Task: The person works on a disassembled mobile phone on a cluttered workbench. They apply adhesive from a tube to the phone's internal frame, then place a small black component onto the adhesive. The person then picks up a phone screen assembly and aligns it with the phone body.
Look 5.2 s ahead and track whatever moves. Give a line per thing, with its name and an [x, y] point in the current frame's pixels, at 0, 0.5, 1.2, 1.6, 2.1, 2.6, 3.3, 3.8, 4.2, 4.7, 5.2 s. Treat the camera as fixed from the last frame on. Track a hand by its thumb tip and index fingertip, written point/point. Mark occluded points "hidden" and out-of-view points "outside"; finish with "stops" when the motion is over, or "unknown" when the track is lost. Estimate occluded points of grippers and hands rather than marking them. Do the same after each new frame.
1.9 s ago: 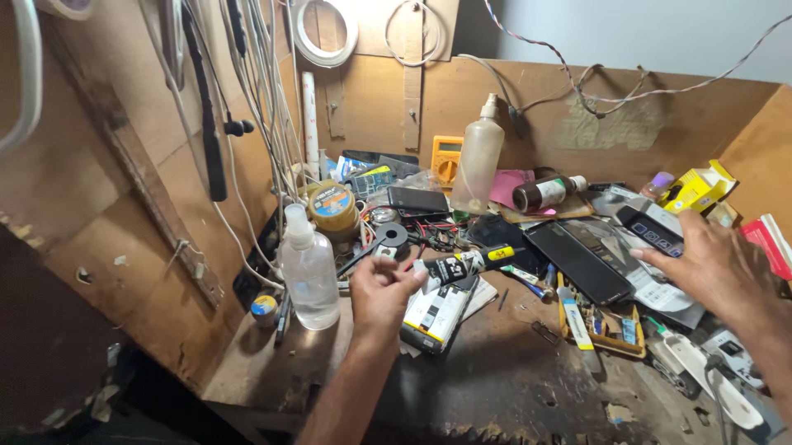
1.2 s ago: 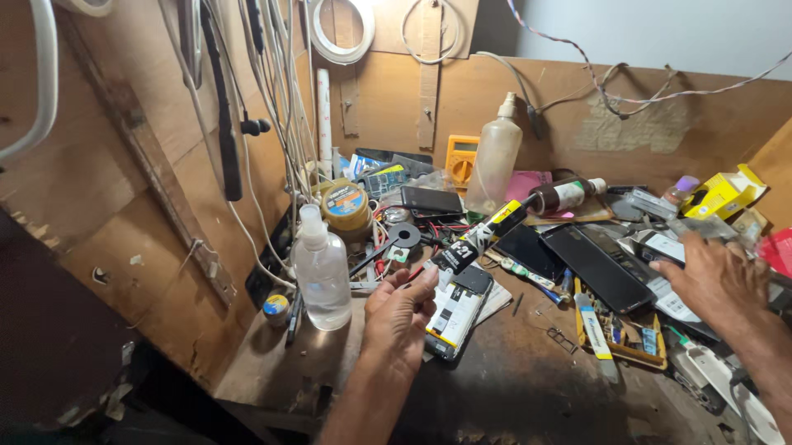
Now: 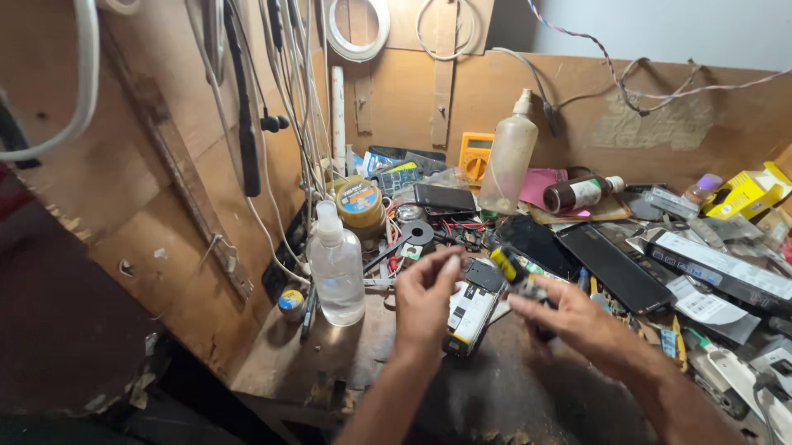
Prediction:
black and yellow adhesive tube: [525, 284] [530, 312] [520, 296] [529, 284] [546, 289] [546, 290] [534, 291] [529, 290] [535, 281] [563, 253] [507, 258]
tiny tube cap with pin: hidden hidden hidden [480, 248] [443, 251] hidden hidden hidden hidden hidden hidden
left hand: [458, 265]/[464, 255] [481, 250]/[499, 253] [483, 249]/[486, 249] [472, 242]/[478, 244] [443, 247]/[443, 245] [438, 250]/[432, 245] [463, 261]/[446, 257] [455, 248]/[445, 252] [424, 263]/[420, 266] [423, 277]/[417, 278] [419, 281]/[416, 278]
right hand: [514, 305]/[505, 295] [529, 321]/[510, 330] [512, 315]/[507, 301] [539, 291]/[530, 297] [558, 300]/[547, 302] [560, 303]/[548, 299] [547, 302]/[534, 298] [543, 302]/[533, 298] [544, 300]/[546, 293] [582, 248]/[566, 254] [497, 254]/[499, 250]

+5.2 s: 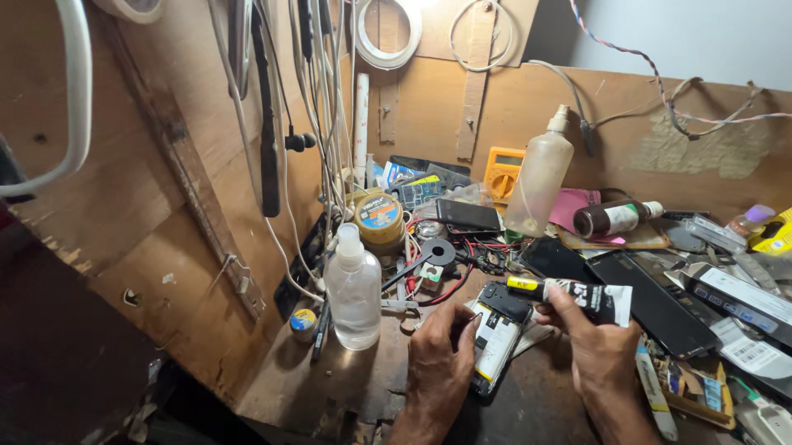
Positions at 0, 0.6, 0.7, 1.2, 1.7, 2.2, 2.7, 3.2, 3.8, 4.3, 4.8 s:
black and yellow adhesive tube: [569, 297] [556, 311] [556, 310] [550, 310] [553, 309] [552, 308] [555, 307] [557, 307] stops
left hand: [474, 320]/[469, 315] [472, 324]/[466, 316] [472, 324]/[466, 316] [470, 328]/[466, 314] [469, 334]/[465, 316] stops
right hand: [558, 292]/[558, 286] [547, 307]/[548, 301] [546, 307]/[547, 300] [540, 306]/[541, 301] [541, 308]/[542, 302] [541, 308]/[541, 301] [543, 304]/[544, 297] [546, 305]/[546, 300] [547, 301]/[547, 299] stops

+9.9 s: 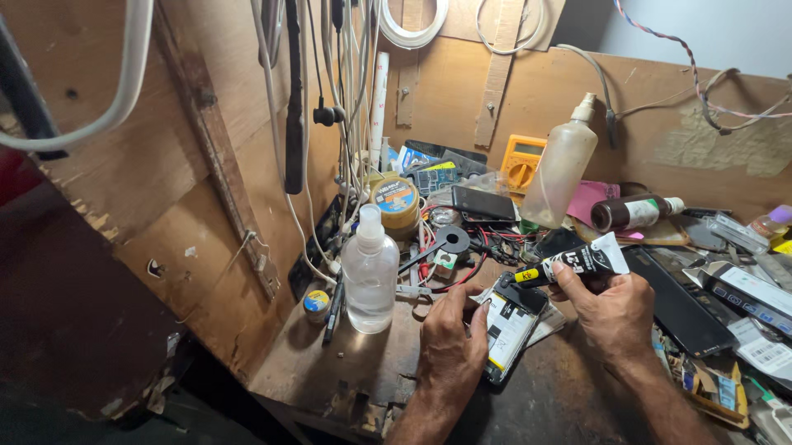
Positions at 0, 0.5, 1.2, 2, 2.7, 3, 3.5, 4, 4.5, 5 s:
black and yellow adhesive tube: [569, 265] [570, 263] [636, 268] [667, 373] [593, 354] [509, 286] [425, 296] [459, 336] [459, 328] [448, 342]
left hand: [482, 308]/[477, 292] [483, 308]/[478, 293] [482, 307]/[477, 291] [499, 329]/[511, 295] [616, 361]/[574, 322] [554, 302]/[539, 299] [470, 295]/[446, 297] [498, 344]/[476, 330] [493, 335]/[468, 328] [482, 347]/[454, 344]
right hand: [557, 269]/[558, 273] [557, 268]/[560, 275] [629, 267]/[630, 263] [700, 382]/[674, 373] [626, 374]/[576, 348] [582, 395]/[548, 381] [612, 361]/[609, 355] [650, 337]/[654, 330] [716, 325]/[724, 320] [730, 366]/[732, 359]

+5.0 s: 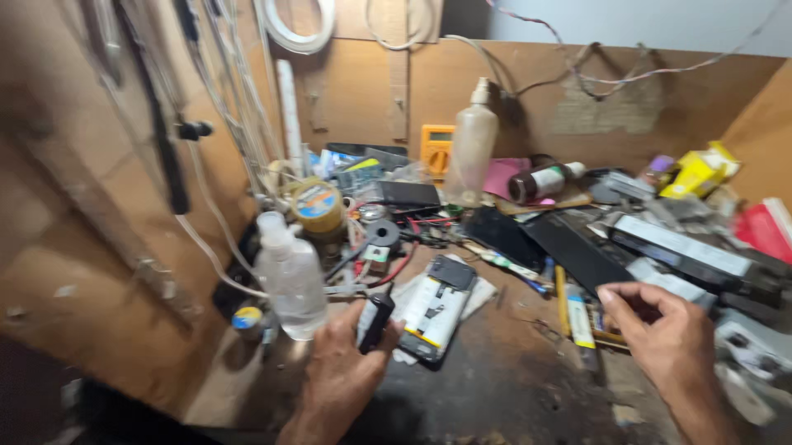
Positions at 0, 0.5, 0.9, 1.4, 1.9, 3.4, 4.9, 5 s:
black and yellow adhesive tube: [374, 321] [377, 337] [389, 313] [381, 309] [390, 304] [402, 302] [428, 274] [433, 265]
tiny tube cap with pin: hidden hidden hidden hidden [451, 246] [431, 258] [457, 243] [461, 237]
left hand: [402, 320]/[380, 323] [384, 357]/[373, 334] [393, 337]/[379, 310] [398, 317]/[379, 296] [401, 312]/[386, 301] [392, 332]/[387, 305] [429, 293]/[416, 286] [438, 280]/[421, 272]
right hand: [606, 295]/[609, 290] [471, 311]/[474, 298] [462, 291]/[464, 280] [394, 252]/[399, 244] [453, 254]/[441, 248] [443, 264]/[434, 260] [466, 241]/[460, 239] [471, 234]/[467, 231]

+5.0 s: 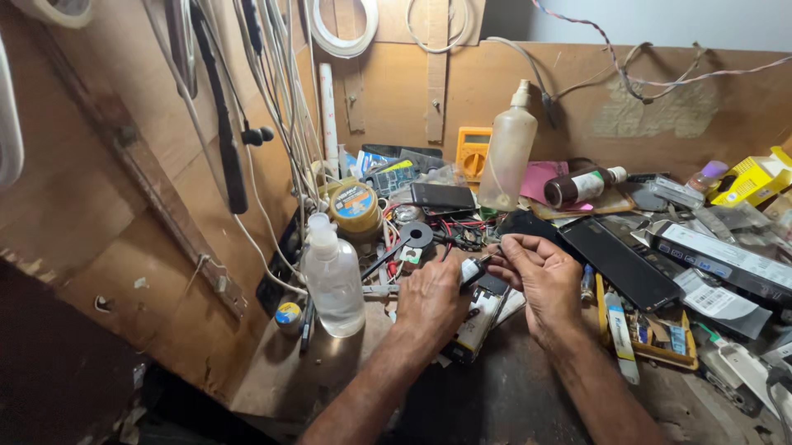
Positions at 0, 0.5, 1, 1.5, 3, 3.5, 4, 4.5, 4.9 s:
black and yellow adhesive tube: [469, 272] [478, 259] [476, 262] [474, 263] [471, 268] [474, 274] [471, 269] [479, 276] [464, 265]
tiny tube cap with pin: [499, 245] [513, 237] [509, 241] [507, 242] [504, 251] [510, 254] [518, 254] [509, 262] [503, 248]
left hand: [473, 287]/[456, 278] [498, 269]/[471, 265] [493, 272]/[465, 268] [492, 274]/[463, 269] [481, 288]/[464, 272] [495, 298]/[460, 275] [490, 286]/[473, 259] [488, 290]/[484, 267] [486, 278]/[474, 251]
right hand: [510, 242]/[505, 239] [526, 235]/[522, 236] [522, 240]/[519, 238] [518, 242]/[516, 241] [516, 255]/[513, 254] [523, 257]/[520, 256] [530, 260]/[529, 253] [520, 265]/[516, 262] [514, 254]/[507, 250]

